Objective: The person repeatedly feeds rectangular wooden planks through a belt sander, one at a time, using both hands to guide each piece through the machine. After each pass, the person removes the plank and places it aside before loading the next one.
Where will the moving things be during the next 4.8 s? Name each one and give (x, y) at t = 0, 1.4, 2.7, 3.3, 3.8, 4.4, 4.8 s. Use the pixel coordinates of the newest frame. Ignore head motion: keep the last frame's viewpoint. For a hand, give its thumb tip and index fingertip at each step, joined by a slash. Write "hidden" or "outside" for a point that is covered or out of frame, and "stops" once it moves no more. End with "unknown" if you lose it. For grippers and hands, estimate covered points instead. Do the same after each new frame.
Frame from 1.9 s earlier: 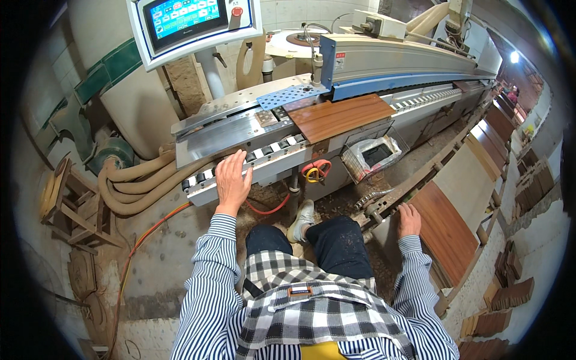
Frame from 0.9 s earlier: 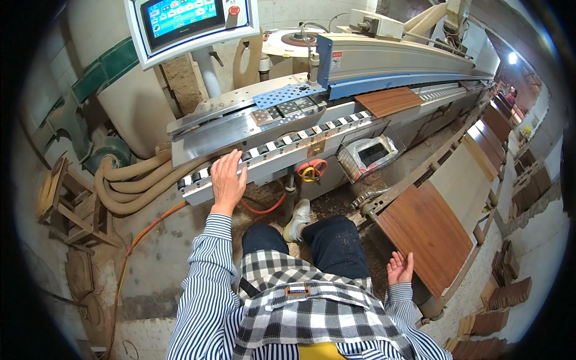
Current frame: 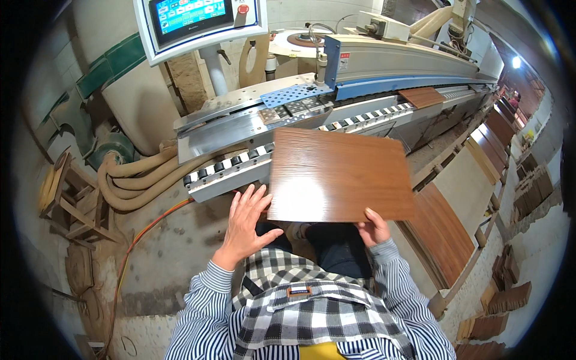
brown wood-grain plank: (340, 177) (260, 129) (434, 89) stops
brown wood-grain plank: (443, 230) (443, 230) (443, 230) (443, 233) (440, 235) (428, 238) (401, 207)
left hand: (280, 231)/(269, 195) (219, 178)/(204, 160) (260, 166)/(252, 146) (257, 166)/(251, 147) (256, 165)/(251, 147) (256, 166)/(250, 148) (260, 179)/(251, 157)
right hand: (368, 211)/(364, 205) (339, 251)/(337, 243) (356, 239)/(356, 229) (402, 230)/(402, 216) (430, 247)/(421, 250) (428, 261)/(423, 261) (412, 247)/(411, 244)

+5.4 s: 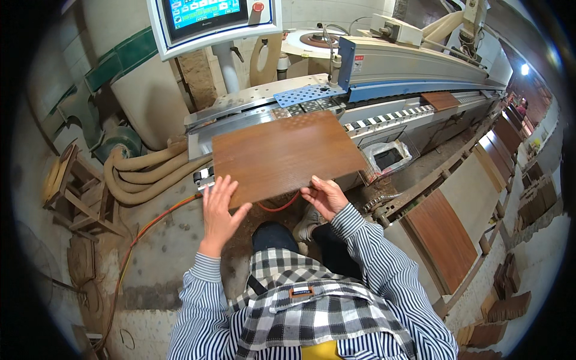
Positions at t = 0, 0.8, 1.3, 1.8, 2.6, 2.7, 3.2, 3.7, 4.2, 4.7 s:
brown wood-grain plank: (288, 156) (273, 135) (281, 133) (291, 130) (434, 93) stops
brown wood-grain plank: (442, 238) (442, 238) (442, 238) (442, 238) (442, 238) (448, 238) (447, 239) (443, 237) (435, 241) (413, 215)
left hand: (249, 205)/(236, 183) (231, 177)/(210, 156) (221, 179)/(207, 160) (229, 176)/(217, 158) (267, 164)/(259, 147) (266, 164)/(259, 147) (265, 163)/(258, 147) (264, 165)/(257, 148) (264, 165)/(258, 148) (272, 199)/(266, 175)
right hand: (318, 179)/(312, 178) (345, 252)/(344, 244) (345, 252)/(344, 244) (345, 252)/(343, 244) (399, 224)/(402, 208) (404, 226)/(406, 208) (406, 243)/(406, 241) (428, 248)/(419, 248) (430, 264)/(422, 264) (423, 253)/(423, 250)

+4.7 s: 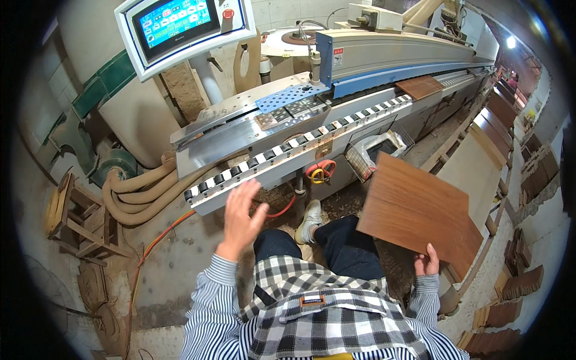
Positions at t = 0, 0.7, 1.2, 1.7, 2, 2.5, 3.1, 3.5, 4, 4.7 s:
brown wood-grain plank: (414, 207) (246, 155) (250, 140) (282, 138) (296, 138) (313, 132) (435, 100) stops
brown wood-grain plank: (466, 247) (466, 247) (466, 247) (466, 247) (466, 247) (466, 247) (466, 247) (451, 227) (448, 229) (426, 231)
left hand: (266, 207)/(258, 184) (230, 207)/(213, 188) (226, 189)/(205, 169) (216, 191)/(201, 173) (214, 192)/(200, 174) (242, 177)/(228, 158) (252, 168)/(244, 151) (251, 168)/(244, 152) (251, 168)/(244, 152) (257, 174)/(248, 155)
right hand: (428, 245)/(428, 242) (319, 180)/(308, 173) (347, 261)/(344, 251) (345, 259)/(344, 250) (344, 259)/(343, 250) (344, 258)/(343, 250) (395, 219)/(397, 205) (401, 233)/(404, 221) (429, 242)/(421, 245) (428, 258)/(428, 253)

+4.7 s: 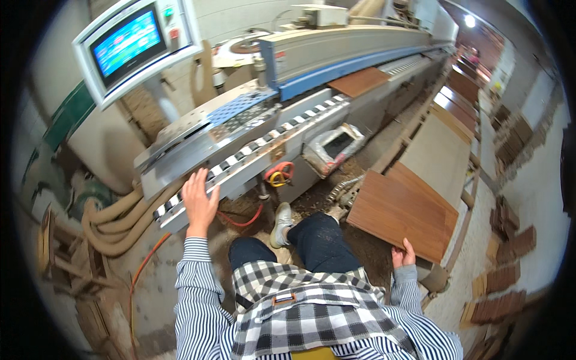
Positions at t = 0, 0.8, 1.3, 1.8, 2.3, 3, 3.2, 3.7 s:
brown wood-grain plank: (398, 214) (213, 183) (192, 165) (198, 159) (202, 160) (258, 128) stops
brown wood-grain plank: (430, 198) (430, 198) (430, 198) (430, 198) (430, 198) (430, 198) (430, 198) (414, 209)
left hand: (216, 187)/(204, 170) (208, 236)/(188, 217) (185, 207)/(164, 194) (183, 208)/(163, 195) (174, 214)/(162, 203) (214, 189)/(202, 172) stops
right hand: (405, 240)/(405, 235) (262, 188)/(256, 190) (318, 249)/(315, 237) (319, 252)/(317, 244) (319, 252)/(316, 244) (333, 235)/(332, 224) (365, 203)/(365, 189) (374, 222)/(373, 208)

